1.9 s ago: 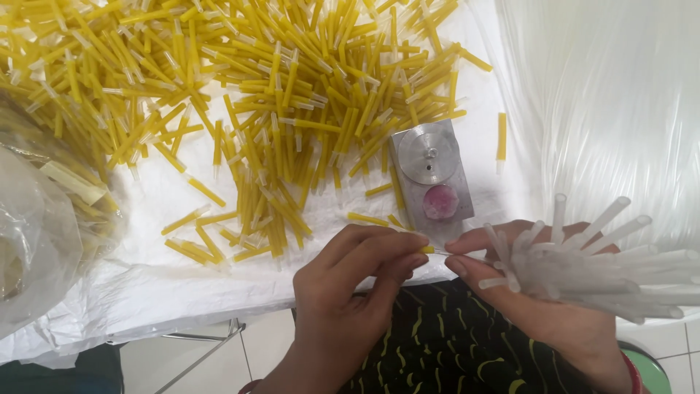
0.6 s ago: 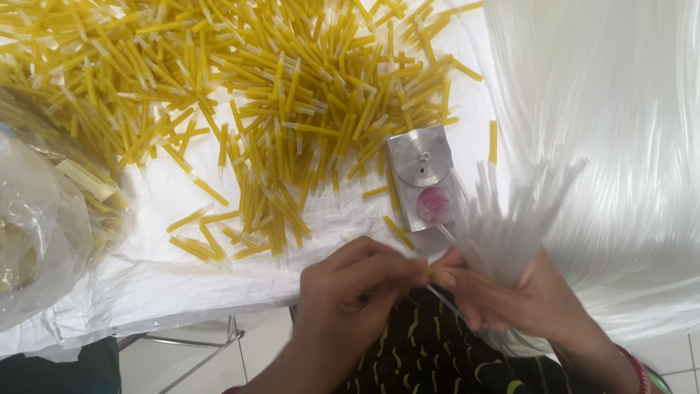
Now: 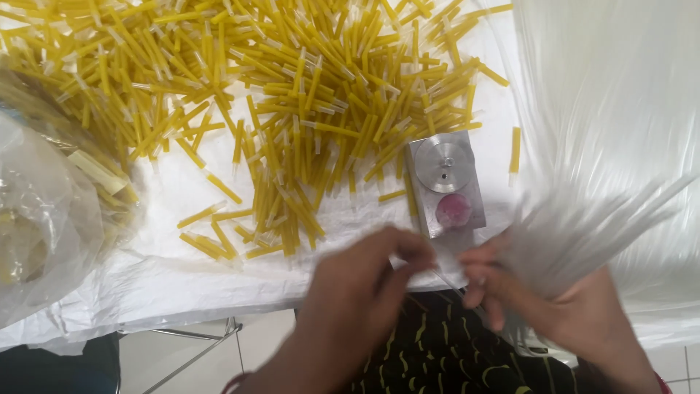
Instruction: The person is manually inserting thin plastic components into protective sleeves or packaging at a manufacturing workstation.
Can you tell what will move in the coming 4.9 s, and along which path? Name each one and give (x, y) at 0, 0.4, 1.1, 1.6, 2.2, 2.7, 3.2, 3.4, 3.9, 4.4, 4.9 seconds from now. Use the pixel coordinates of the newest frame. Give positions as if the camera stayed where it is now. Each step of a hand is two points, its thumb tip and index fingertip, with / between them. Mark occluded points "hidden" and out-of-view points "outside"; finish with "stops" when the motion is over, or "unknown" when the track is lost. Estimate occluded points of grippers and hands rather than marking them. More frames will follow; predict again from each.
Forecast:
bundle of clear plastic tubes: (552, 250) (569, 207) (592, 260) (555, 256) (523, 241) (557, 243) (562, 260) (583, 236) (568, 231) (549, 212) (554, 223)
handful of yellow sleeves: hidden hidden hidden hidden hidden hidden hidden hidden hidden outside (318, 138)
short yellow sleeve: hidden hidden (446, 241) (447, 253) (442, 255) (368, 376) hidden hidden hidden hidden hidden
left hand: (414, 256)/(411, 240) (386, 174)/(373, 174) (427, 250)/(441, 228) (433, 259)/(440, 242) (426, 261)/(439, 247) (405, 328)/(407, 307) (409, 261)/(419, 251) (339, 145)/(353, 114) (371, 167)/(353, 96) outside (367, 187)/(374, 159)
right hand: (480, 274)/(472, 258) (494, 228)/(503, 220) (485, 262)/(485, 239) (470, 259)/(466, 245) (457, 260)/(449, 258) (491, 271)/(475, 250) (476, 282)/(471, 263) (498, 254)/(497, 242) (495, 246)/(492, 237) (484, 234)/(481, 231) (488, 242)/(483, 238)

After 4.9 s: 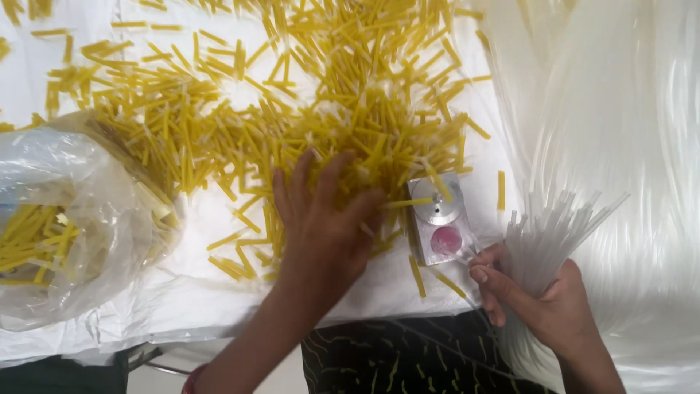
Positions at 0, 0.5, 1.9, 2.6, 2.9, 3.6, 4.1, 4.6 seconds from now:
bundle of clear plastic tubes: (538, 254) (560, 272) (558, 281) (500, 301) (511, 290) (504, 300) stops
handful of yellow sleeves: (334, 181) (344, 203) hidden hidden hidden hidden hidden hidden
short yellow sleeve: hidden hidden (405, 268) (431, 295) (433, 293) (433, 306) (434, 303) (437, 317)
left hand: (373, 220)/(379, 197) (403, 272)/(409, 264) (394, 304)/(413, 278) (420, 304)/(426, 292) (422, 306)/(428, 294) (414, 314)/(426, 296) (427, 312)/(429, 293) (424, 321)/(434, 310)
right hand: (482, 271)/(478, 268) (492, 281)/(490, 270) (484, 284)/(480, 271) (450, 310)/(451, 289) (451, 307)/(444, 304) (451, 317)/(445, 308) (450, 310)/(444, 304) (449, 321)/(441, 321)

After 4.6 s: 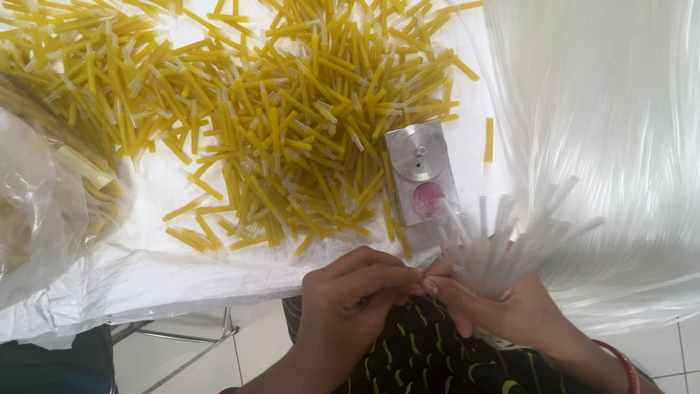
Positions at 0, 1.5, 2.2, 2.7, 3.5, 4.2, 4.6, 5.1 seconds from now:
bundle of clear plastic tubes: (492, 257) (555, 247) (498, 242) (464, 287) (552, 213) (491, 216) (487, 212) (535, 185)
short yellow sleeve: hidden (408, 244) (419, 260) hidden hidden hidden hidden hidden
short yellow sleeve: hidden hidden hidden hidden (398, 208) (418, 230) (418, 234) (337, 347)
left hand: (404, 285)/(416, 273) (395, 254)/(401, 233) (401, 265)/(411, 251) (404, 290)/(409, 279) (387, 217)/(388, 198) (402, 238)/(411, 225) (408, 245)/(417, 230) (323, 347)/(322, 347)
right hand: (432, 283)/(424, 283) (457, 258)/(453, 236) (437, 260)/(431, 262) (437, 306)/(417, 285) (465, 225)/(462, 209) (434, 237)/(431, 225) (433, 240)/(428, 241) (478, 198)/(468, 210)

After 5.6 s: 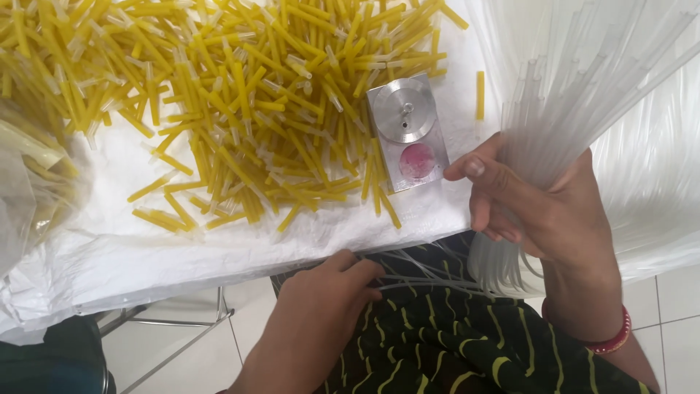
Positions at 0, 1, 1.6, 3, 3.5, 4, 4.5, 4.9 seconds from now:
bundle of clear plastic tubes: (541, 148) (545, 159) (569, 180) (515, 194) (494, 197) (560, 174) (524, 231) (486, 157)
left hand: (379, 295)/(376, 279) (345, 301)/(360, 275) (361, 179)/(350, 174) (400, 218)/(397, 201) (392, 228)/(404, 211) (363, 286)/(369, 270) (407, 245)/(398, 235) (368, 238)/(384, 199)
right hand: (473, 157)/(461, 170) (467, 186)/(459, 197) (466, 203)/(468, 186) (440, 219)/(436, 202) (430, 220)/(424, 216) (463, 217)/(450, 180) (454, 252)/(447, 220) (446, 173)/(451, 160)

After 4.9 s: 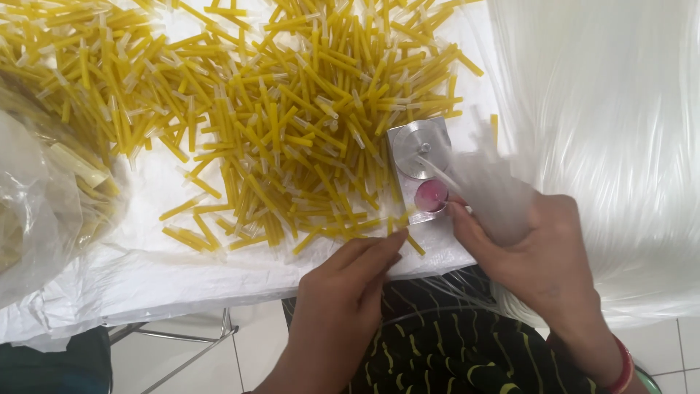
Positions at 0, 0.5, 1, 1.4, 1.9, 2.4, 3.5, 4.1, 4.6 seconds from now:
bundle of clear plastic tubes: (498, 199) (528, 244) (505, 229) (487, 227) (485, 274) (513, 207) (499, 239) (452, 294) (558, 219)
short yellow sleeve: (392, 228) (412, 244) (419, 254) (424, 260) hidden hidden hidden hidden hidden
short yellow sleeve: hidden hidden hidden hidden hidden (382, 216) (424, 252) hidden hidden
left hand: (383, 269)/(400, 234) (400, 253)/(402, 233) (398, 259)/(411, 246) (411, 272)/(423, 260) (424, 284)/(425, 275) (371, 239)/(382, 220) (406, 259)/(417, 246) (383, 315)/(392, 293) (343, 224)/(351, 202)
right hand: (459, 212)/(464, 200) (451, 259)/(447, 235) (440, 252)/(436, 248) (438, 261)/(430, 268) (437, 305)/(432, 297) (466, 218)/(470, 204) (441, 253)/(432, 252) (438, 292)/(429, 276) (476, 220)/(480, 212)

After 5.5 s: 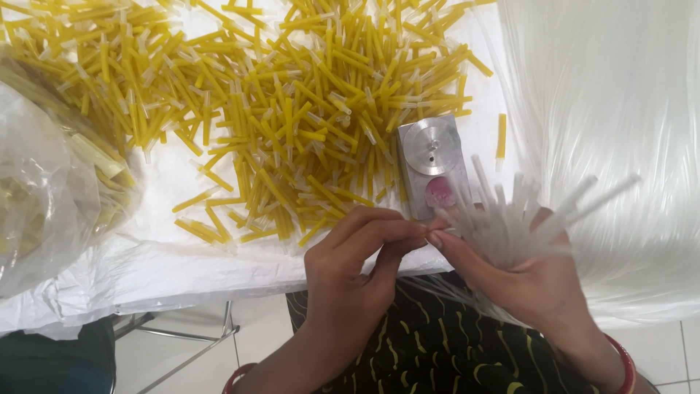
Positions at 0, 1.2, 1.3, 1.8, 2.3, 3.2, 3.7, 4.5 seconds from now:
bundle of clear plastic tubes: (509, 232) (517, 272) (571, 238) (572, 252) (525, 264) (503, 249) (534, 276) (568, 270)
short yellow sleeve: hidden hidden hidden (402, 234) (426, 252) (425, 271) hidden hidden
left hand: (413, 240)/(417, 226) (394, 289)/(401, 271) (352, 272)/(371, 239) (398, 245)/(394, 225) (410, 257)/(414, 239) (409, 284)/(417, 268) (414, 293)/(419, 271) (398, 258)/(409, 233)
right hand: (449, 237)/(441, 221) (444, 290)/(433, 280) (477, 249)/(471, 244) (476, 251)/(468, 234) (459, 261)/(449, 249) (453, 271)/(443, 272) (454, 299)/(448, 291) (499, 255)/(484, 239)

